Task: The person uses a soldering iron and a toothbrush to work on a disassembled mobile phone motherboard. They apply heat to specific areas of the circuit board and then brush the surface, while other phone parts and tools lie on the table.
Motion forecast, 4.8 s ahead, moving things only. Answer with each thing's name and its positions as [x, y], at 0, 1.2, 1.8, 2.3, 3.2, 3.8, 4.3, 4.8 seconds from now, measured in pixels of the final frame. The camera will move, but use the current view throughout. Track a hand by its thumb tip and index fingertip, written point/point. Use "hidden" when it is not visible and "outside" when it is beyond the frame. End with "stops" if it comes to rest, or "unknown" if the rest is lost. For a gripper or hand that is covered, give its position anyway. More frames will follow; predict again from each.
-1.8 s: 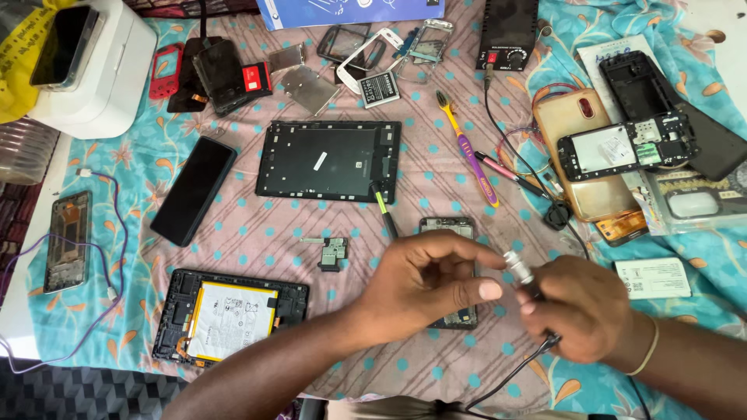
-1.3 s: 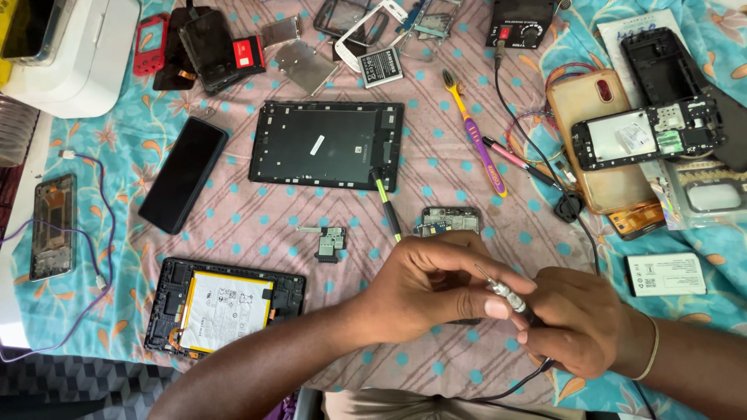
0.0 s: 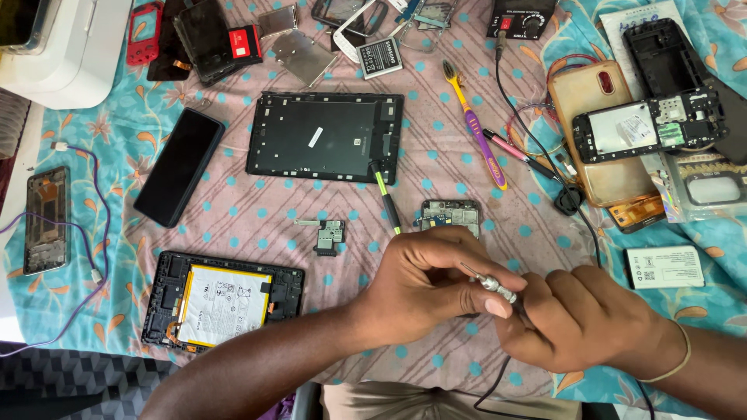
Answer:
corded soldering iron with black handle: [516, 304] [509, 268] [514, 288] [558, 247] [533, 206] [546, 208] [548, 221] [540, 237]
green and black precision screwdriver: [388, 202] [388, 202] [388, 202] [388, 202] [388, 202] [389, 189] [420, 200] [426, 202]
left hand: [503, 311]/[509, 285] [493, 266]/[504, 256] [491, 289]/[502, 276] [453, 232]/[462, 201] [381, 185]/[375, 145] [392, 205]/[397, 143] [430, 220]/[407, 153] [433, 222]/[419, 159]
right hand: [515, 298]/[529, 303] [505, 292]/[497, 285] [502, 317]/[508, 305] [545, 260]/[553, 240] [550, 203]/[548, 218] [561, 205]/[557, 214] [562, 212]/[560, 227] [548, 235]/[554, 250]

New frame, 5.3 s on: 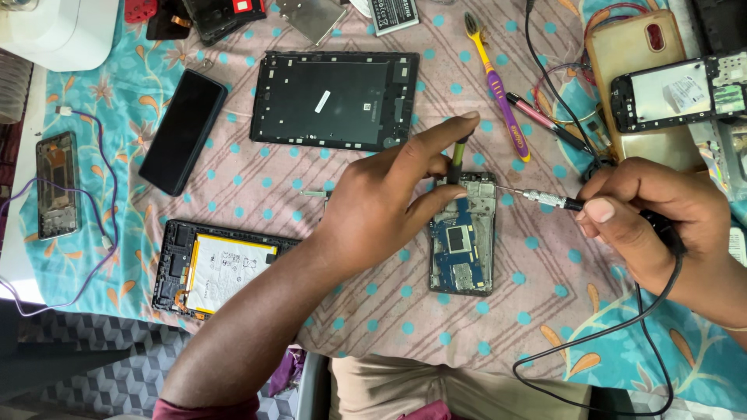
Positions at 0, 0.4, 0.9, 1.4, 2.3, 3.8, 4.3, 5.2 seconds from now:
corded soldering iron with black handle: [585, 208] [588, 206] [588, 219] [552, 253] [544, 251] [537, 251] stops
green and black precision screwdriver: [455, 167] [458, 164] [451, 183] [469, 202] stops
left hand: [459, 195]/[460, 120] [464, 187]/[459, 121] [456, 213]/[449, 132] [476, 232]/[482, 162] [474, 232]/[478, 164] [478, 231]/[477, 172] [477, 231]/[481, 168] [476, 230]/[480, 164]
right hand: [595, 207]/[599, 225] [594, 203]/[600, 222] [588, 214]/[593, 231] [553, 260]/[574, 265] [537, 263]/[563, 265] [536, 273]/[535, 248] stops

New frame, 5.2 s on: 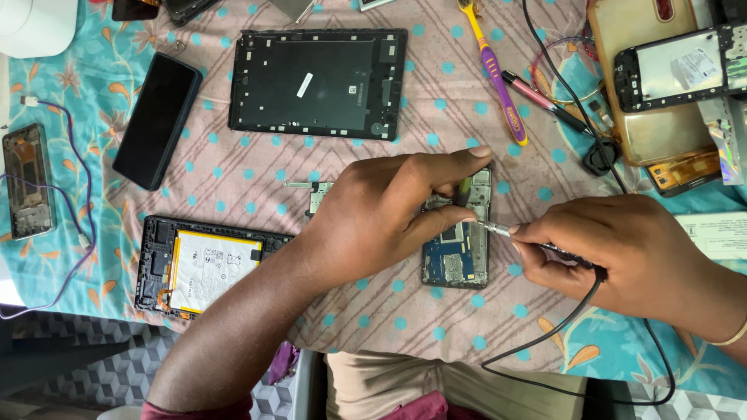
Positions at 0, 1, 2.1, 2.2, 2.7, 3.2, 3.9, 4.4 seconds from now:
right hand: [535, 263]/[531, 240] [537, 257]/[532, 236] [533, 268]/[533, 245] [533, 272]/[538, 252] [535, 267]/[536, 246] [535, 273]/[539, 254] [532, 266]/[533, 246] [533, 257]/[531, 234]

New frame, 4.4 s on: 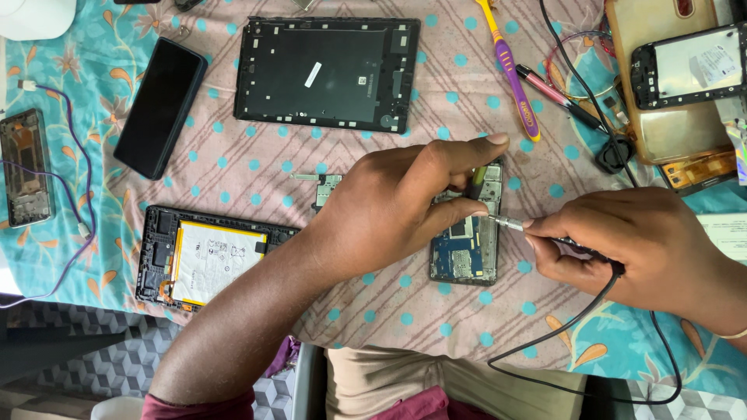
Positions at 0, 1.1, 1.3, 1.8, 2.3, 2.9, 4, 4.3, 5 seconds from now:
right hand: [543, 254]/[542, 231] [545, 267]/[551, 248] [544, 270]/[548, 251] [543, 258]/[546, 240] stops

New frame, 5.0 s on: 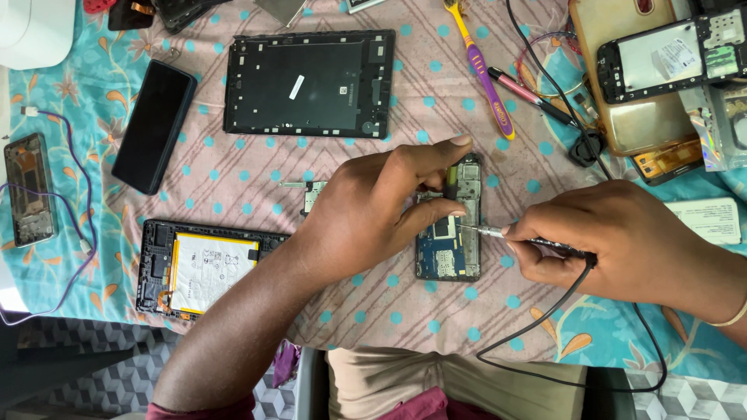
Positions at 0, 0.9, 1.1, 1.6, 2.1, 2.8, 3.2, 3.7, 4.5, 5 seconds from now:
corded soldering iron with black handle: [526, 239] [525, 237] [526, 242] [525, 242] [522, 241] [505, 259] [502, 260] [503, 260] [502, 252] [511, 253]
right hand: [522, 260]/[524, 240] [526, 259]/[529, 241] [523, 262]/[528, 247] [524, 266]/[528, 248] [520, 268]/[527, 247] [513, 284]/[514, 265] [501, 283]/[515, 274] [506, 271]/[521, 268] [505, 267]/[504, 249] [518, 266]/[516, 254]

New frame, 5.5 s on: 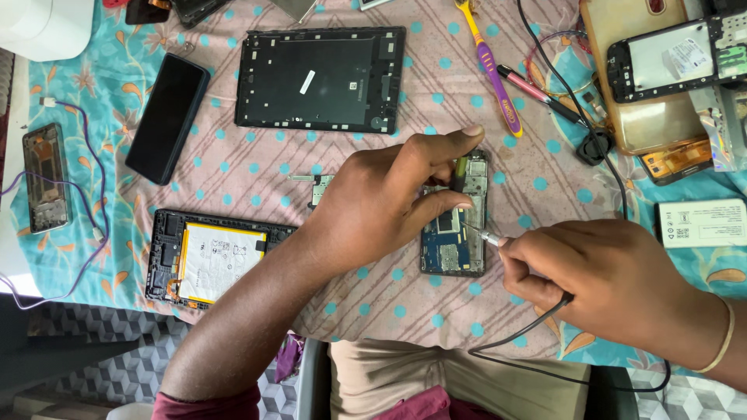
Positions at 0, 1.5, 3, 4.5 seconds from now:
green and black precision screwdriver: [459, 178] [458, 176] [459, 177] [412, 165]
left hand: [466, 209]/[467, 132] [466, 205]/[463, 126] [466, 210]/[466, 127] [427, 189]/[375, 122]

